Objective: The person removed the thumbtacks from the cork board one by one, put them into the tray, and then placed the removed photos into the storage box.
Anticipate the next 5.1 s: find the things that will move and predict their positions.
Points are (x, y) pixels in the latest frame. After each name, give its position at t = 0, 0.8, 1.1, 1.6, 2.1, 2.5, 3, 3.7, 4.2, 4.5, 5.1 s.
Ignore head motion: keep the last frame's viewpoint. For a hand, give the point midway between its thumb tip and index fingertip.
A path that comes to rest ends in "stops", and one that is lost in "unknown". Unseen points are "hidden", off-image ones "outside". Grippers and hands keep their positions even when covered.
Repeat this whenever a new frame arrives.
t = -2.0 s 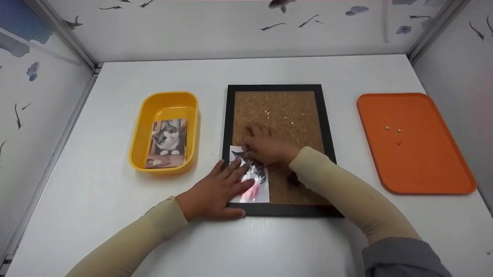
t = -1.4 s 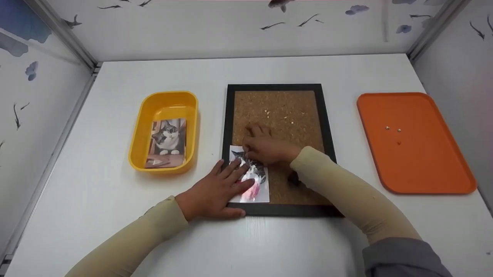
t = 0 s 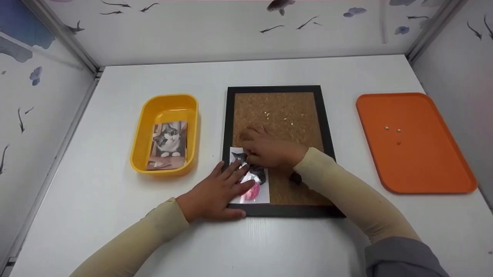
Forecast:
right hand: (252, 158) (262, 155) (267, 151) (281, 149) (294, 145) (306, 140) (324, 140) (360, 140) (379, 140) (391, 135) (393, 137)

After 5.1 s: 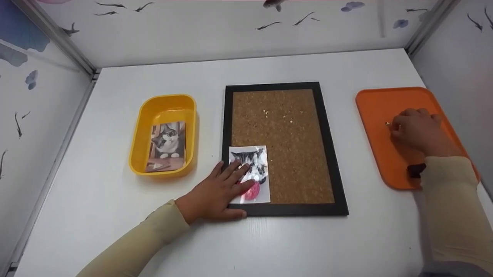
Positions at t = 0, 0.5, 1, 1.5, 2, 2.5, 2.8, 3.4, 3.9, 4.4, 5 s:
right hand: (393, 132) (396, 133) (375, 131) (344, 133) (311, 136) (281, 143) (272, 146) (265, 152) (265, 153) (259, 159) (258, 153)

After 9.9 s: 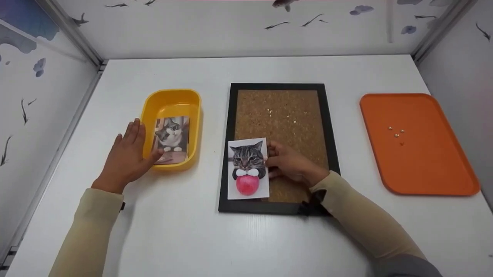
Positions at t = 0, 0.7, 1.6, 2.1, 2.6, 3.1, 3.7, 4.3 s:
photo of tabby cat with pink ball: (248, 168) (249, 169) (240, 157) (227, 145) (213, 138) (188, 130) (180, 121) (165, 129)
right hand: (264, 157) (264, 156) (256, 144) (243, 132) (229, 125) (207, 118) (198, 109) (182, 118)

